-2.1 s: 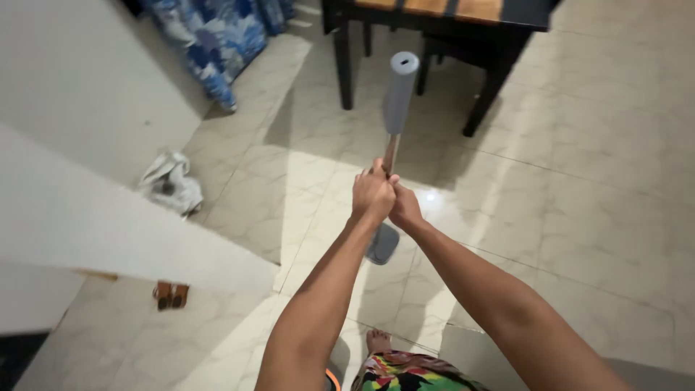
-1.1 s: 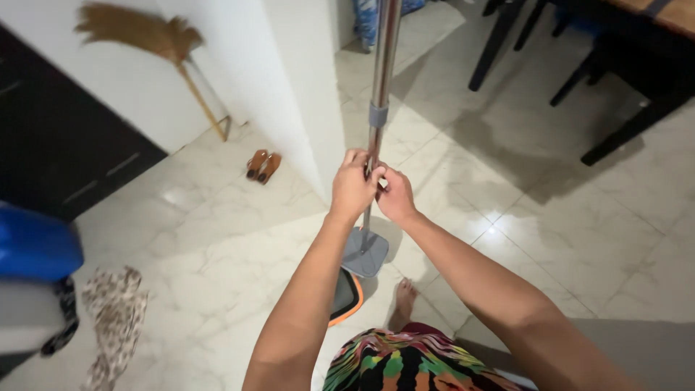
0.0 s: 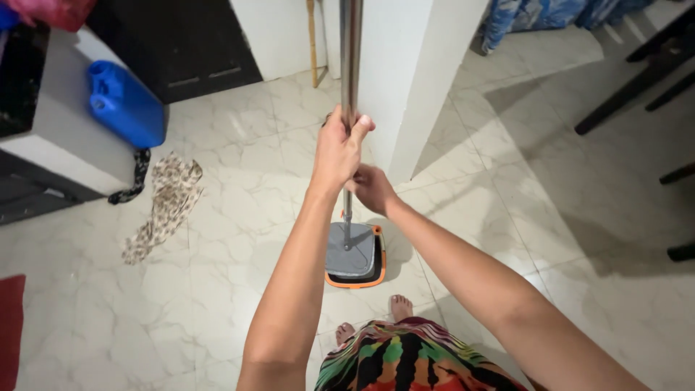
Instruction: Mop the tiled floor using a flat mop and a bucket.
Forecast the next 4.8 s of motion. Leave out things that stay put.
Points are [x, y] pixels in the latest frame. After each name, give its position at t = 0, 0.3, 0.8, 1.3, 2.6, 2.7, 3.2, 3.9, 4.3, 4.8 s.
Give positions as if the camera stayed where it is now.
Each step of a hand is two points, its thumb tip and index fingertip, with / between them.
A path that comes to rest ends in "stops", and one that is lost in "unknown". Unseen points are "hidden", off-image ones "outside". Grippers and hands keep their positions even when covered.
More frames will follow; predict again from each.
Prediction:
gray flat mop with steel handle: [350, 152] [352, 161] [360, 161] [351, 164] [362, 166] [364, 163] [372, 161] [384, 170] [382, 170] [383, 160]
left hand: [366, 117]/[361, 121] [371, 136]/[357, 123] [371, 130]/[357, 105] [368, 131]/[367, 144] [381, 123]/[374, 155] [384, 117]/[377, 149] [392, 120]/[391, 142] [401, 171]/[394, 168] [399, 178]/[394, 174] [390, 168]/[393, 161]
right hand: [344, 181]/[344, 177] [354, 173]/[352, 167] [362, 188]/[356, 180] [358, 186]/[349, 198] [361, 194]/[357, 203] [366, 191]/[363, 205] [376, 201]/[369, 185] [382, 201]/[378, 195] [377, 202]/[376, 195] [381, 183]/[380, 179]

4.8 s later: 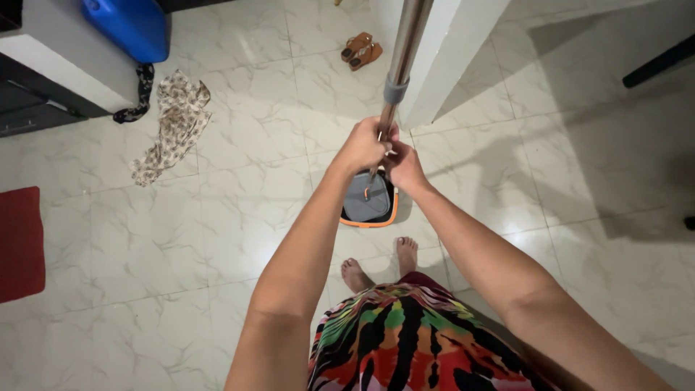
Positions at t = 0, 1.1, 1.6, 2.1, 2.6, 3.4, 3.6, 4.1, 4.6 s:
gray flat mop with steel handle: [383, 133] [360, 150] [346, 170] [347, 163] [362, 172] [346, 172] [346, 165] [349, 163] [346, 171]
left hand: [387, 146]/[391, 138] [397, 100]/[389, 88] [405, 80]/[392, 72] [417, 55]/[381, 95] [390, 140]/[377, 155] [375, 111]/[373, 54] [340, 127]/[349, 75] [372, 163]/[372, 155] [373, 170]/[369, 177]
right hand: [380, 156]/[381, 150] [362, 153]/[364, 141] [334, 112]/[344, 83] [335, 108]/[350, 76] [349, 148]/[358, 126] [343, 90]/[351, 77] [335, 96]/[347, 126] [317, 104]/[341, 138] [307, 149]/[324, 148]

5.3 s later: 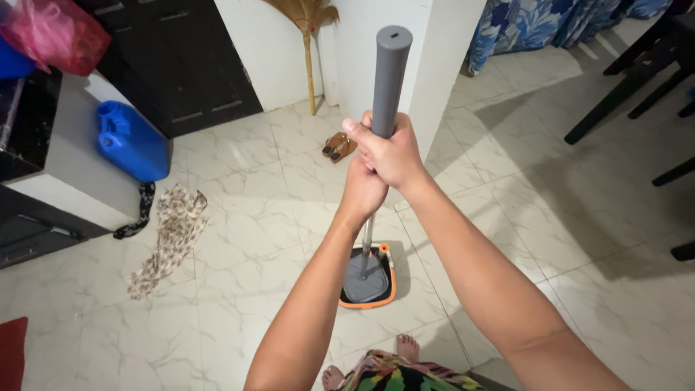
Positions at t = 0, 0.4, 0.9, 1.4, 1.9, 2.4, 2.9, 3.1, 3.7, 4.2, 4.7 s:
gray flat mop with steel handle: [374, 195] [374, 188] [372, 189] [386, 163] [395, 160] [389, 161] [372, 175] [369, 180] [385, 162] [396, 159] [397, 155]
left hand: [391, 164]/[394, 161] [387, 161]/[391, 159] [383, 173]/[380, 161] [396, 131]/[398, 137] [407, 119]/[408, 123] [403, 114]/[409, 112] [383, 157]/[379, 142] [377, 165]/[375, 151] [401, 118]/[402, 117] [416, 108]/[417, 111] [401, 177]/[398, 162]
right hand: [347, 122]/[373, 140] [353, 132]/[370, 145] [351, 162]/[367, 171] [361, 81]/[390, 94] [369, 58]/[404, 77] [369, 71]/[394, 87] [352, 144]/[366, 151] [348, 154]/[363, 161] [359, 72]/[387, 88] [373, 56]/[405, 72] [376, 55]/[409, 72]

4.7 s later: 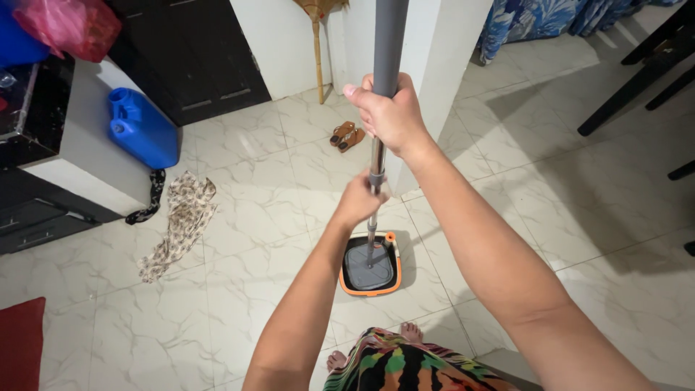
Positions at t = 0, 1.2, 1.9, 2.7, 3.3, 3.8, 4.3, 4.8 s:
gray flat mop with steel handle: [377, 179] [371, 177] [384, 177] [401, 170] [408, 163] [492, 151] [574, 153] [609, 111]
left hand: [385, 195]/[382, 178] [384, 133]/[361, 98] [390, 189]/[383, 182] [410, 172]/[404, 160] [414, 166]/[412, 154] [504, 151]/[506, 139] [592, 154]/[596, 137] [621, 112]/[632, 96]
right hand: [348, 89]/[381, 107] [363, 216]/[363, 212] [380, 157]/[380, 145] [384, 183]/[388, 179] [395, 166]/[401, 167] [475, 152]/[473, 159] [547, 153]/[549, 160] [582, 127]/[582, 121]

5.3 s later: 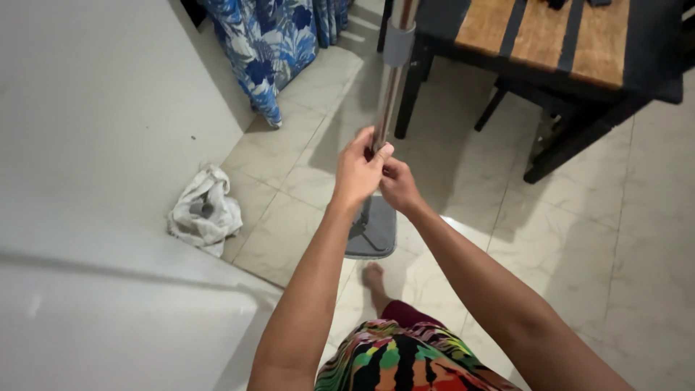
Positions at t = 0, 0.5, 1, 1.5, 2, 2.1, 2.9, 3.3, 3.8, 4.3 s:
gray flat mop with steel handle: [377, 150] [376, 74] [366, 8] outside outside outside outside outside outside outside
left hand: [389, 145]/[381, 129] [385, 63]/[380, 54] outside outside outside outside outside outside outside outside
right hand: [371, 170]/[366, 164] [369, 103]/[365, 96] [360, 44]/[357, 44] [342, 9]/[344, 1] outside outside outside outside outside outside

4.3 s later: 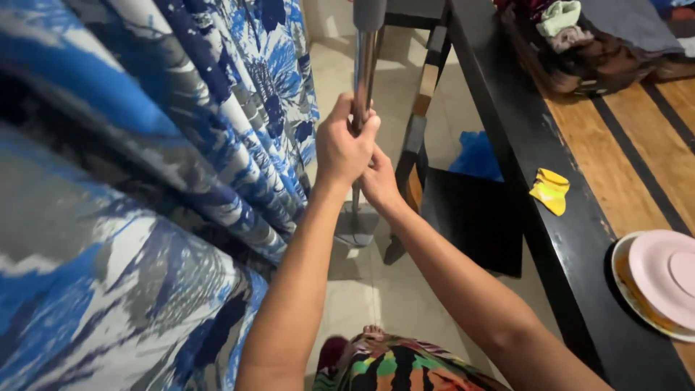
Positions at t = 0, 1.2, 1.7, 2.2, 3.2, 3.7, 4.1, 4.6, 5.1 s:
gray flat mop with steel handle: [359, 141] [343, 79] [338, 66] [345, 40] [341, 14] outside [325, 3] [328, 37] [327, 37]
left hand: [375, 117]/[364, 107] [347, 56]/[339, 52] [345, 44]/[337, 42] [350, 16]/[341, 11] outside outside/[347, 2] outside [348, 46]/[340, 46] [346, 58]/[335, 53]
right hand: [349, 157]/[349, 143] [344, 88]/[338, 77] [327, 79]/[332, 67] [336, 57]/[334, 52] [368, 18]/[359, 17] outside/[354, 12] [350, 13]/[347, 24] [332, 72]/[336, 59] [328, 73]/[330, 61]

